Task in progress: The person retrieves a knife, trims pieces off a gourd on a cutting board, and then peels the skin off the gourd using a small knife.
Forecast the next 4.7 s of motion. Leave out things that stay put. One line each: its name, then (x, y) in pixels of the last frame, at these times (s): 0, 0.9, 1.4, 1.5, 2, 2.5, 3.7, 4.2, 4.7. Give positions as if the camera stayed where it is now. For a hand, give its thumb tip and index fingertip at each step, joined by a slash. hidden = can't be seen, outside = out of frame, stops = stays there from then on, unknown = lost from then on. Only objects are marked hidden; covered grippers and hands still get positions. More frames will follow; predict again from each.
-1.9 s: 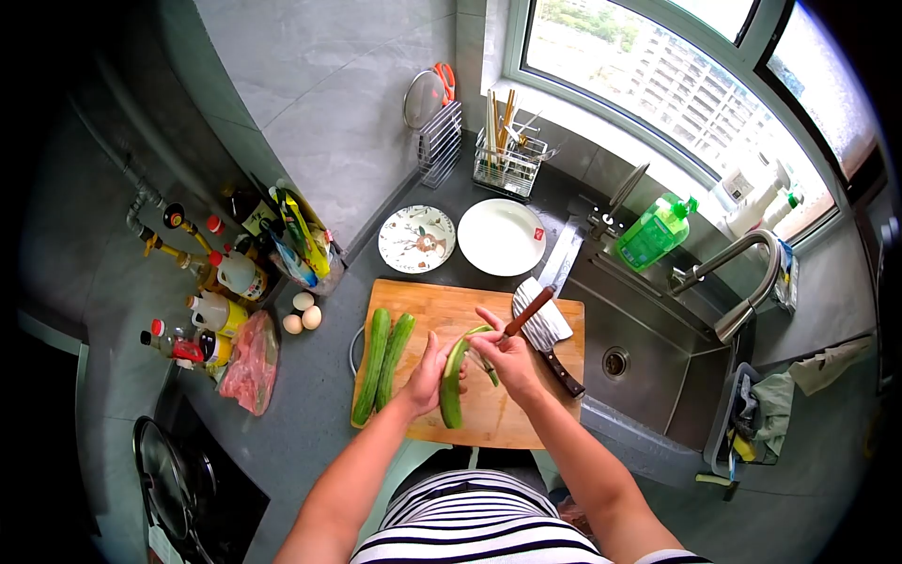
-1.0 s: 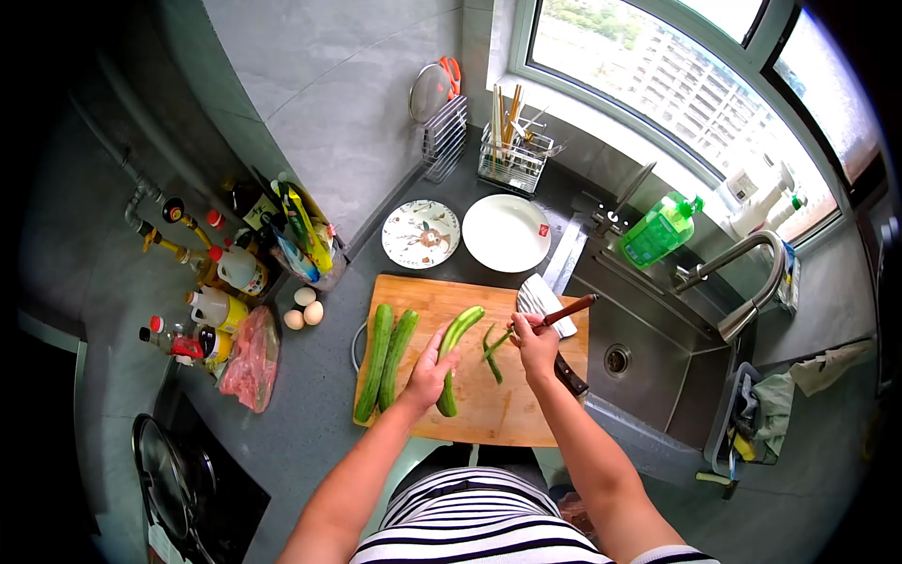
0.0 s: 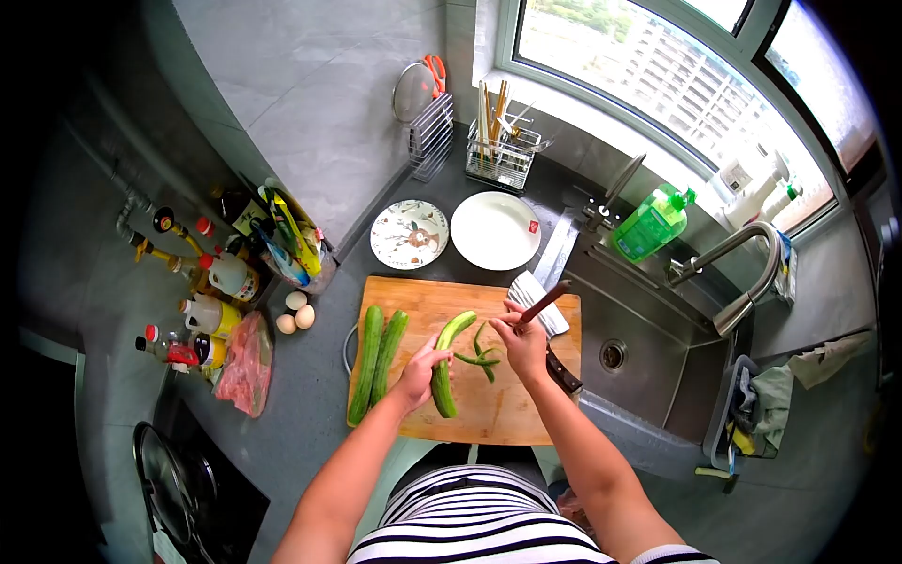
curved green gourd: (441, 361) (454, 364) (444, 345) (451, 350) (455, 357) (460, 364) (458, 367) (456, 365) (448, 354)
wooden-handled peeler: (531, 313) (510, 303) (554, 312) (536, 311) (541, 311) (537, 320) (505, 301) (529, 300) (533, 299)
left hand: (446, 353)/(449, 332) (444, 338)/(464, 351) (431, 330)/(451, 350) (440, 334)/(459, 352) (453, 340)/(465, 348) (459, 350)/(467, 354) (432, 330)/(473, 347) (459, 346)/(466, 352) (454, 348)/(454, 332)
right hand: (494, 320)/(496, 319) (467, 318)/(468, 313) (512, 310)/(511, 311) (494, 312)/(493, 313) (505, 300)/(501, 305) (503, 309)/(499, 313) (464, 323)/(467, 319) (496, 305)/(497, 307) (499, 314)/(502, 313)

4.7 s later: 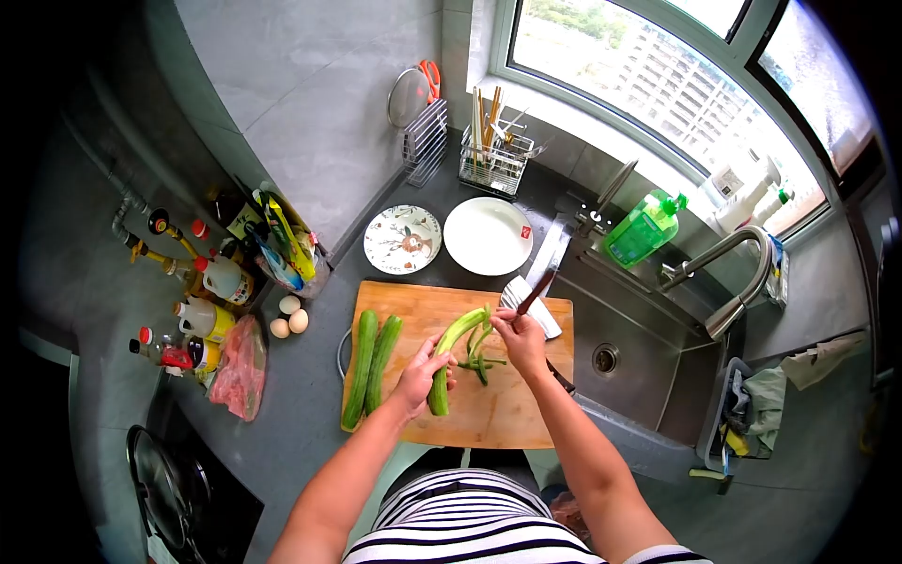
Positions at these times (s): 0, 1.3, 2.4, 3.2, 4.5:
curved green gourd: (441, 358) (448, 382) (451, 376) (446, 349) (465, 362)
wooden-handled peeler: (526, 303) (528, 311) (519, 322) (498, 325) (506, 305)
left hand: (447, 352)/(448, 337) (449, 334)/(470, 352) (459, 324)/(468, 348) (432, 309)/(443, 307) (447, 334)/(476, 356)
right hand: (492, 319)/(494, 318) (495, 308)/(487, 308) (497, 309)/(487, 309) (474, 341)/(462, 345) (472, 329)/(475, 323)

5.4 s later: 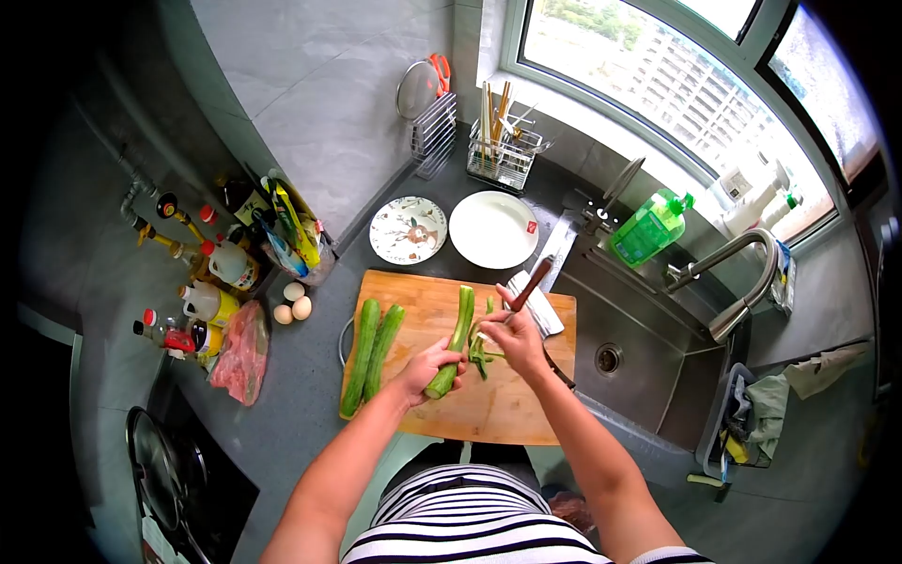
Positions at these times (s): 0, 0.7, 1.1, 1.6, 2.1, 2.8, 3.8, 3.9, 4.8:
curved green gourd: (457, 344) (466, 370) (467, 358) (461, 349) (460, 363) (462, 356) (447, 343) (449, 344) (454, 352)
wooden-handled peeler: (519, 302) (518, 289) (539, 288) (515, 309) (491, 310) (523, 285) (515, 304) (522, 300) (521, 283)
left hand: (457, 350)/(465, 342) (477, 375)/(481, 353) (473, 366)/(470, 354) (467, 358)/(461, 335) (476, 377)/(487, 341) (453, 378)/(469, 349) (455, 355)/(455, 333) (461, 354)/(464, 336) (456, 372)/(469, 345)
right hand: (483, 327)/(484, 321) (485, 310)/(485, 306) (505, 300)/(504, 302) (480, 323)/(488, 328) (458, 349)/(460, 339) (487, 300)/(482, 302) (484, 327)/(497, 327) (481, 320)/(484, 322) (490, 292)/(485, 296)

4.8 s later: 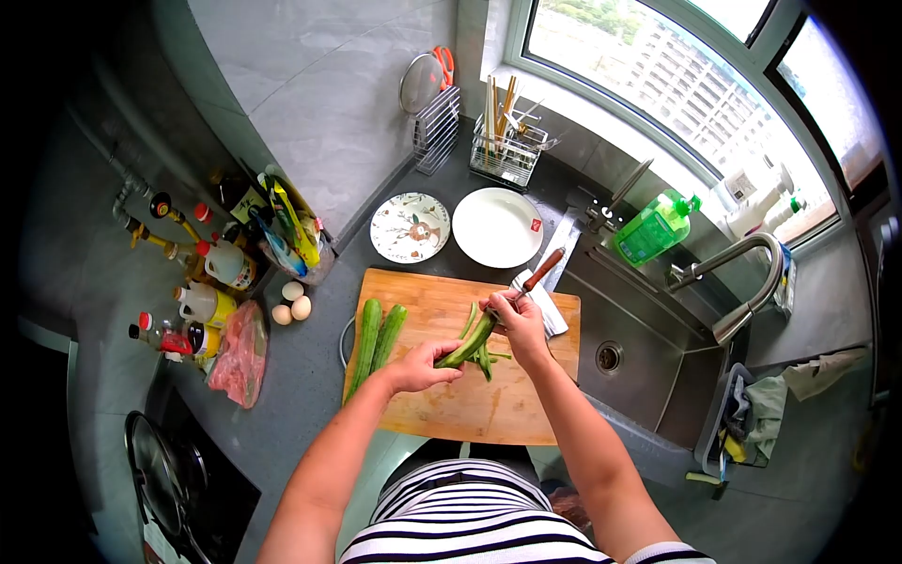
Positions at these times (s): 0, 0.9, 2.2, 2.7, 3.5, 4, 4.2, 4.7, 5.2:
curved green gourd: (459, 355) (453, 344) (469, 351) (460, 349) (467, 345) (465, 360) (470, 357) (467, 338) (484, 348)
wooden-handled peeler: (528, 285) (532, 305) (540, 286) (552, 294) (545, 285) (509, 295) (550, 297) (534, 305) (533, 292)
left hand: (462, 375)/(474, 348) (459, 357)/(461, 328) (483, 354)/(489, 342) (471, 356)/(476, 342) (474, 346)/(483, 337) (480, 360)/(488, 338) (486, 361)/(494, 340) (480, 346)/(487, 335) (446, 333)/(486, 337)
right hand: (497, 294)/(492, 298) (489, 327)/(501, 324) (498, 302)/(496, 303) (517, 303)/(519, 304) (513, 291)/(503, 293) (479, 318)/(477, 314) (521, 295)/(511, 296) (505, 324)/(498, 327) (508, 313)/(499, 313)

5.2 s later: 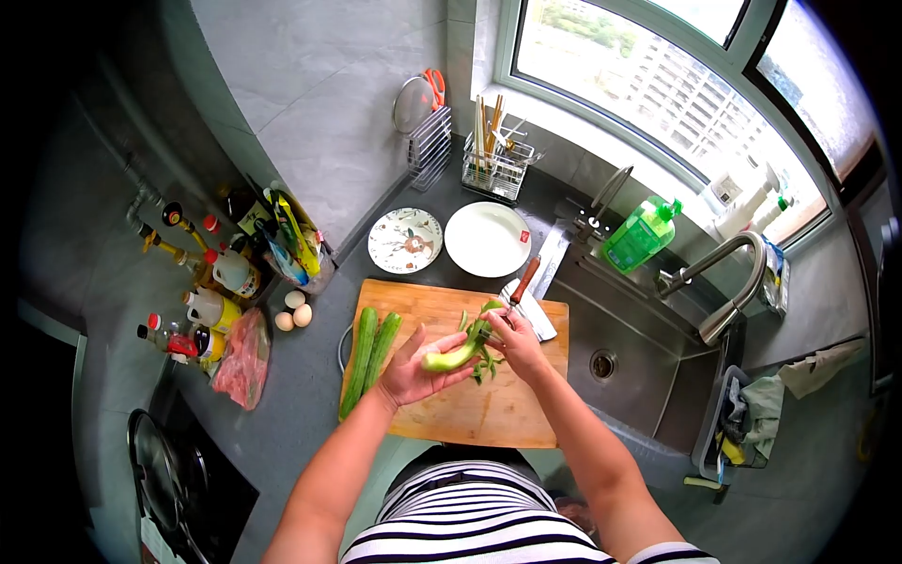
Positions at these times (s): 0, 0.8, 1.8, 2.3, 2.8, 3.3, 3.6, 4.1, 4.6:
curved green gourd: (468, 347) (478, 374) (452, 372) (461, 376) (449, 369) stops
wooden-handled peeler: (516, 296) (505, 287) (495, 305) (513, 287) (496, 303) (518, 281) (487, 314) (491, 296) (502, 289)
left hand: (431, 331)/(472, 338) (487, 375)/(491, 366) (466, 379)/(468, 358) (480, 381)/(483, 356) (466, 374)/(465, 350) (475, 375)/(470, 344) (461, 357)/(466, 352) (480, 370)/(480, 345) (470, 378)/(474, 355)
right hand: (492, 315)/(485, 316) (480, 319)/(477, 317) (471, 334)/(467, 331) (485, 305)/(479, 308) (491, 321)/(492, 319) (489, 293)/(483, 296) (488, 316)/(490, 313) (464, 325)/(459, 321) (488, 307)/(490, 302)

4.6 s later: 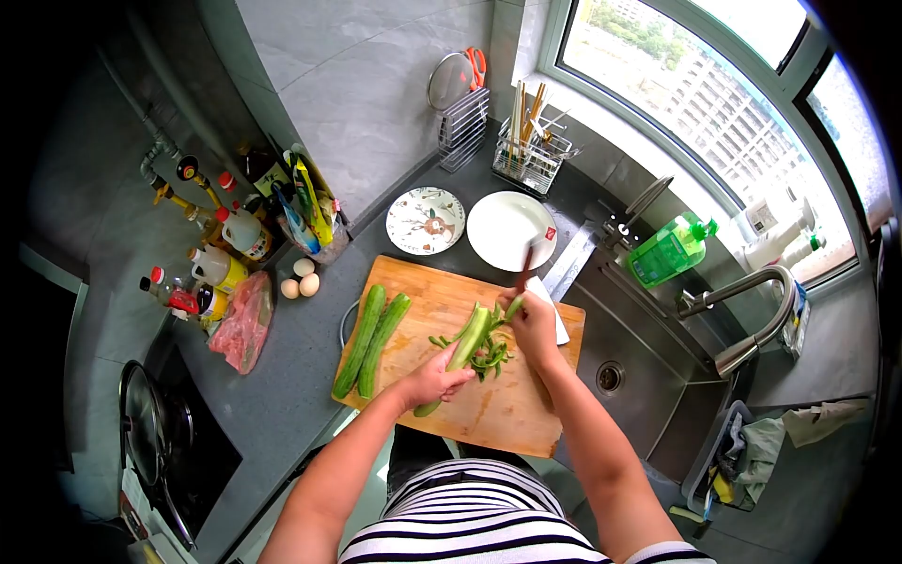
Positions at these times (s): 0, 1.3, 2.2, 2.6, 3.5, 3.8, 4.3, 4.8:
curved green gourd: (457, 362) (456, 356) (453, 354) (460, 359) (449, 349) (456, 350) (455, 343) (463, 343)
wooden-handled peeler: (520, 286) (534, 278) (507, 290) (510, 281) (526, 288) (528, 275) (542, 282) (542, 273)
left hand: (473, 376)/(481, 351) (475, 353)/(482, 350) (449, 325)/(472, 338) (460, 318)/(476, 343) (460, 334)/(465, 343) (475, 349)/(480, 342) (471, 343)/(476, 336) (479, 348)/(481, 329)
right hand: (503, 303)/(506, 298) (500, 291)/(498, 289) (473, 316)/(468, 313) (474, 302)/(471, 300) (494, 307)/(494, 302) (491, 285)/(486, 285) (503, 297)/(504, 295) (508, 278)/(503, 281)

